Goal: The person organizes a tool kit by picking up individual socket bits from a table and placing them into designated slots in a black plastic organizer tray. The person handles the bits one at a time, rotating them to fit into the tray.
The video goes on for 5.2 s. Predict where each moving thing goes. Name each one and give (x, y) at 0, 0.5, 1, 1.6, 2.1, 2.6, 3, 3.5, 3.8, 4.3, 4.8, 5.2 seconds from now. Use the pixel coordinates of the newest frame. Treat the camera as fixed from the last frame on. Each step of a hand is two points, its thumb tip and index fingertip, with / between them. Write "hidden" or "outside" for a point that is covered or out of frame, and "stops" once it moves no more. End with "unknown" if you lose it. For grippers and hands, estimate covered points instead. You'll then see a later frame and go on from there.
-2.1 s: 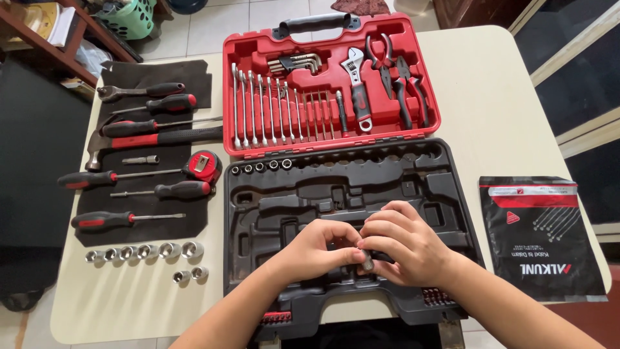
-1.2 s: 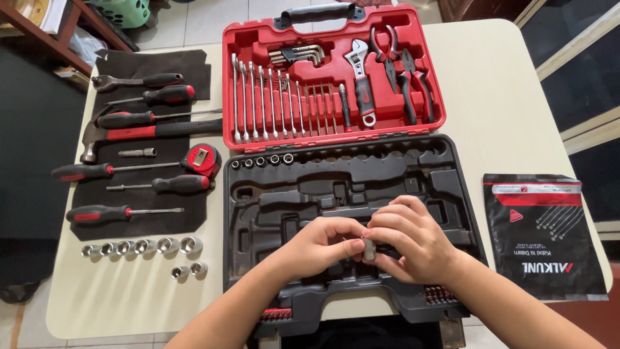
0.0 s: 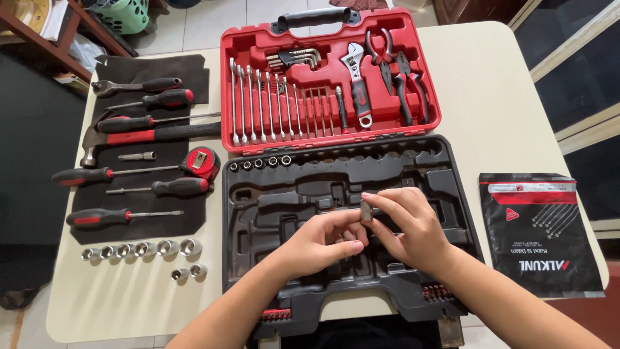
silver socket bit: (366, 211) (367, 213) (362, 224) (320, 164) (301, 149) (300, 156) (296, 153) (297, 159) stops
left hand: (365, 246)/(374, 218) (359, 234)/(368, 218) (356, 231)/(362, 229) (358, 250)/(349, 246) (351, 247)/(344, 255) (352, 246)/(349, 253) (354, 248)/(350, 255) (353, 246)/(347, 253) (360, 259)/(354, 257) (351, 239)/(344, 230) (343, 230)/(341, 214) (341, 232)/(335, 217)
right hand: (368, 218)/(367, 196) (368, 218)/(369, 200) (364, 226)/(368, 225) (322, 164)/(326, 164) (302, 148)/(305, 149) (305, 151)/(304, 155) (294, 155)/(293, 149) (304, 153)/(296, 144) (321, 160)/(311, 134) (349, 217)/(345, 195) (357, 225)/(353, 201) (356, 227)/(351, 200)

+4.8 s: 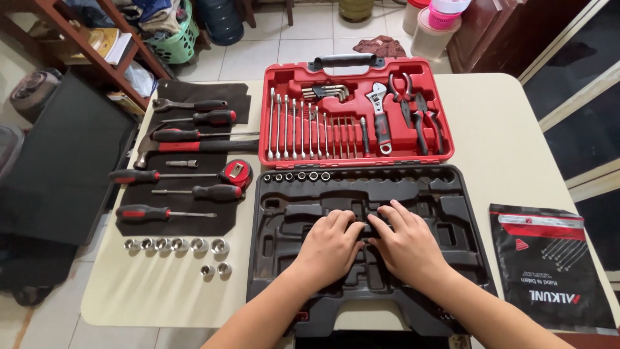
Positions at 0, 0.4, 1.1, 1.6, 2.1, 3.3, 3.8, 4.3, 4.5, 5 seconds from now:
silver socket bit: (207, 270) (207, 270) (207, 270) (207, 270) (193, 263) (302, 279) (345, 170) (359, 166) (355, 166) (364, 176)
left hand: (361, 241)/(360, 226) (358, 244)/(354, 229) (232, 246)/(231, 225) (210, 283)/(207, 262) (198, 271)/(190, 253) (291, 279)/(317, 252) (332, 164)/(353, 134) (347, 161)/(365, 145) (344, 161)/(361, 144) (354, 170)/(366, 163)
right hand: (373, 240)/(371, 217) (371, 242)/(368, 216) (370, 240)/(368, 216) (369, 243)/(368, 215) (372, 241)/(369, 217) (370, 241)/(368, 216) (370, 241)/(370, 217) (371, 242)/(372, 217) (373, 243)/(372, 218) (378, 222)/(380, 196)

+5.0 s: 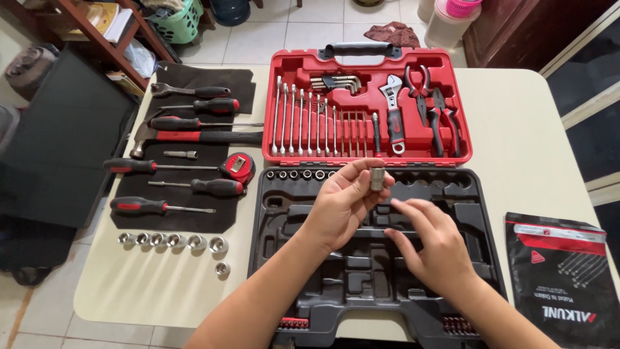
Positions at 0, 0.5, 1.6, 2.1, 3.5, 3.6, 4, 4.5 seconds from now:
silver socket bit: (377, 179) (390, 188) (394, 186) (395, 184) (353, 170) (349, 171) (345, 174) (345, 175)
left hand: (367, 174)/(380, 166) (382, 177)/(394, 168) (389, 182)/(392, 170) (385, 181)/(392, 173) (414, 251)/(417, 253) (414, 252)/(416, 254) (413, 256)/(415, 253) (413, 260)/(417, 255)
right hand: (389, 230)/(394, 202) (386, 198)/(386, 167) (389, 192)/(392, 163) (393, 192)/(396, 162) (357, 171)/(356, 172) (352, 171)/(353, 173) (348, 173)/(349, 178) (349, 172)/(349, 178)

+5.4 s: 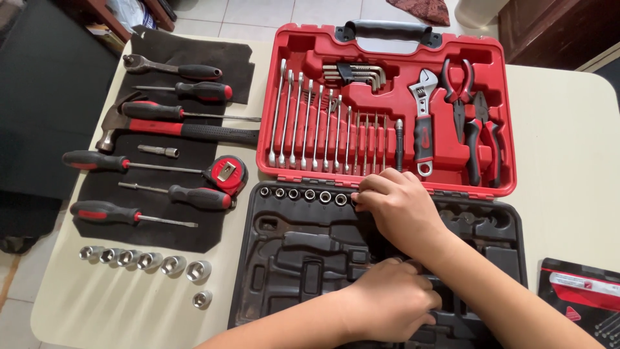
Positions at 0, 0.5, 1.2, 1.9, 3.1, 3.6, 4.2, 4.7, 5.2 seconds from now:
silver socket bit: (202, 300) (202, 300) (202, 300) (202, 300) hidden (196, 300) (306, 247) (378, 220) (387, 247)
left hand: (429, 322)/(422, 311) (430, 319)/(426, 308) (431, 319)/(431, 307) (409, 277)/(404, 269) (204, 311)/(202, 300) (203, 313)/(193, 300) (310, 273)/(299, 244) (378, 224)/(382, 198) (391, 255)/(395, 218)
right hand: (357, 198)/(359, 202) (343, 202)/(342, 199) (354, 202)/(349, 189) (423, 267)/(417, 238) (418, 274)/(419, 242) (419, 274)/(419, 241) (415, 275)/(418, 245) (418, 269)/(421, 239) (413, 283)/(427, 249)

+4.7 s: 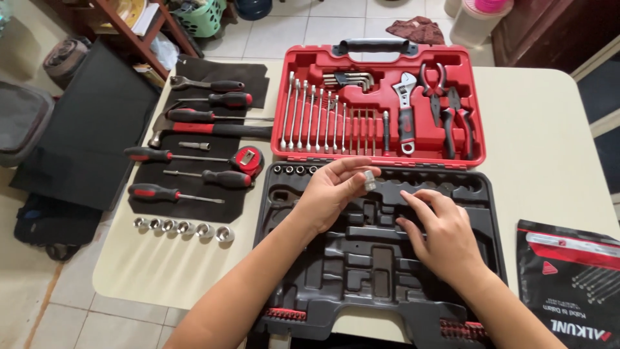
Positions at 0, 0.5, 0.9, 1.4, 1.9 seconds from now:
silver socket bit: (369, 180) (378, 202) (382, 208) (387, 215) (390, 220)
left hand: (365, 174)/(369, 159) (376, 198)/(381, 176) (381, 204)/(387, 185) (386, 210)/(395, 187) (389, 218)/(398, 193)
right hand: (404, 220)/(404, 194) (396, 223)/(403, 191) (394, 224)/(403, 191) (390, 226)/(400, 196) (393, 226)/(396, 205)

